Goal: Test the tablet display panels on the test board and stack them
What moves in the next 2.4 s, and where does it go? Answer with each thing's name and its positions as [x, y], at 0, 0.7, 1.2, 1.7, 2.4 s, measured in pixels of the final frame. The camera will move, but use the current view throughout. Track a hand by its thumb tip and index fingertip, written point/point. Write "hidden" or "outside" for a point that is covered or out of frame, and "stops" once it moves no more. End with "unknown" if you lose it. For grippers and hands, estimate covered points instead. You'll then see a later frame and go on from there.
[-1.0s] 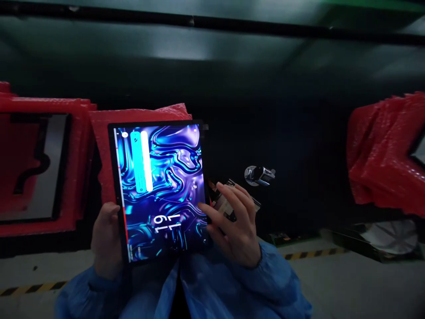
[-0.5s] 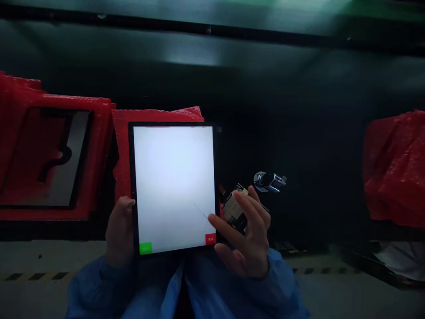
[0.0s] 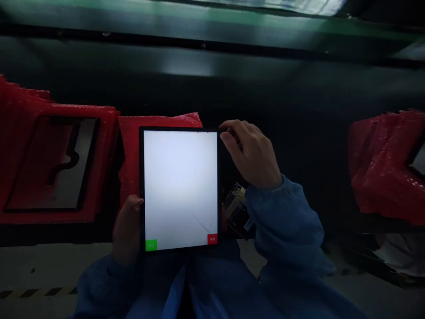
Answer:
tablet display panel: [181, 190] hidden hidden hidden [195, 231]
right hand: [226, 134]/[222, 135] [197, 272]/[215, 274] [208, 273]/[225, 275] [137, 154]/[145, 158] [215, 126]/[188, 131]

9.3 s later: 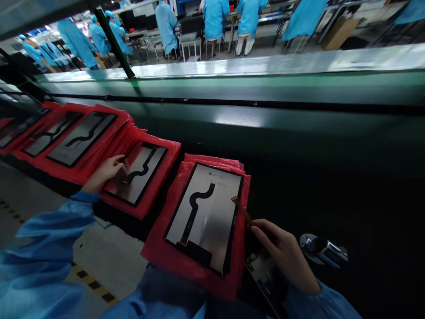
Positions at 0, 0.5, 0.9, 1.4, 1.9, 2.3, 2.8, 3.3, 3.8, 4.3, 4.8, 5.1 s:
test circuit board with orange flex cable: [267, 275] [269, 276] [267, 271] [279, 269] [279, 266] [282, 270] [282, 268] [284, 266] [285, 263] [286, 265] [290, 266] [290, 264]
left hand: [125, 162]/[126, 156] [213, 176]/[214, 180] [213, 181]/[214, 191] [210, 184]/[213, 203] [215, 194]/[203, 220] [216, 182]/[215, 187] [214, 182]/[213, 186] [205, 215]/[198, 223] [176, 232]/[189, 210] [196, 210]/[199, 188] [195, 218]/[189, 182] [188, 226]/[192, 197]
right hand: [251, 225]/[247, 226] [253, 229]/[249, 230] [252, 230]/[246, 230] [247, 230]/[240, 233] [247, 229]/[241, 230] [246, 229]/[240, 230] [245, 230]/[239, 231] [247, 230]/[241, 233] stops

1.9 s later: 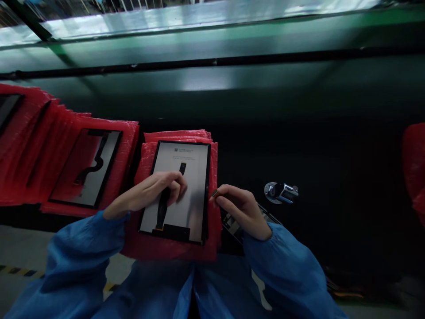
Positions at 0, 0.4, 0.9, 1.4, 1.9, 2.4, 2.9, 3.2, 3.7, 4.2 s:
left hand: [177, 171]/[172, 202] [180, 158]/[182, 164] [178, 159]/[180, 163] [173, 197]/[169, 206] [148, 222]/[155, 196] [161, 195]/[161, 170] [167, 201]/[151, 166] [161, 211]/[159, 181] [157, 214]/[151, 178] [166, 222]/[166, 271]

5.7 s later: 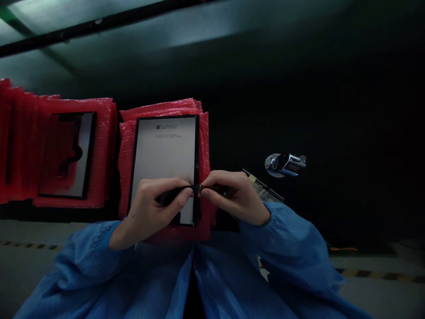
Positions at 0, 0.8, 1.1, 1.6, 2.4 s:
tablet display panel: [165, 168] [165, 168] [165, 168] [167, 172] [208, 155]
left hand: [191, 188]/[195, 195] [194, 198]/[196, 207] [192, 199]/[192, 204] [144, 190]/[129, 195] [160, 205]/[160, 181]
right hand: [201, 191]/[200, 195] [201, 199]/[203, 206] [201, 197]/[199, 198] [186, 205]/[198, 184] [227, 188]/[222, 175]

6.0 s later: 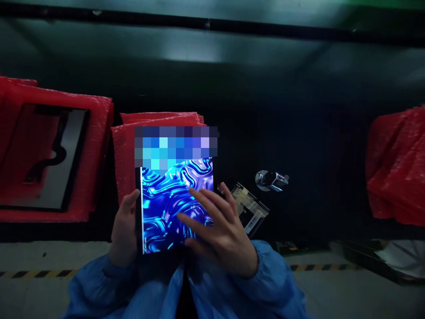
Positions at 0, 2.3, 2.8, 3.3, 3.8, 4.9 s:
tablet display panel: hidden [182, 194] [181, 197] [181, 195] [181, 196] [180, 265]
right hand: [188, 240]/[181, 220] [193, 278]/[209, 282] [189, 164]/[178, 103] [201, 155]/[191, 157] [185, 164]/[168, 120] [224, 139]/[185, 130]

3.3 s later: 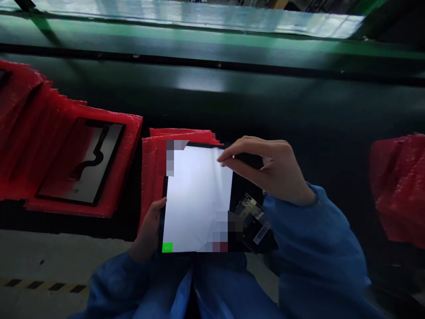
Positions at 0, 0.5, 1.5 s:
tablet display panel: [197, 198] [197, 199] [205, 246]
left hand: [172, 199]/[182, 203] [168, 199]/[172, 201] [166, 223]/[183, 223]
right hand: [223, 160]/[216, 162] [207, 169]/[198, 135] [241, 149]/[210, 142]

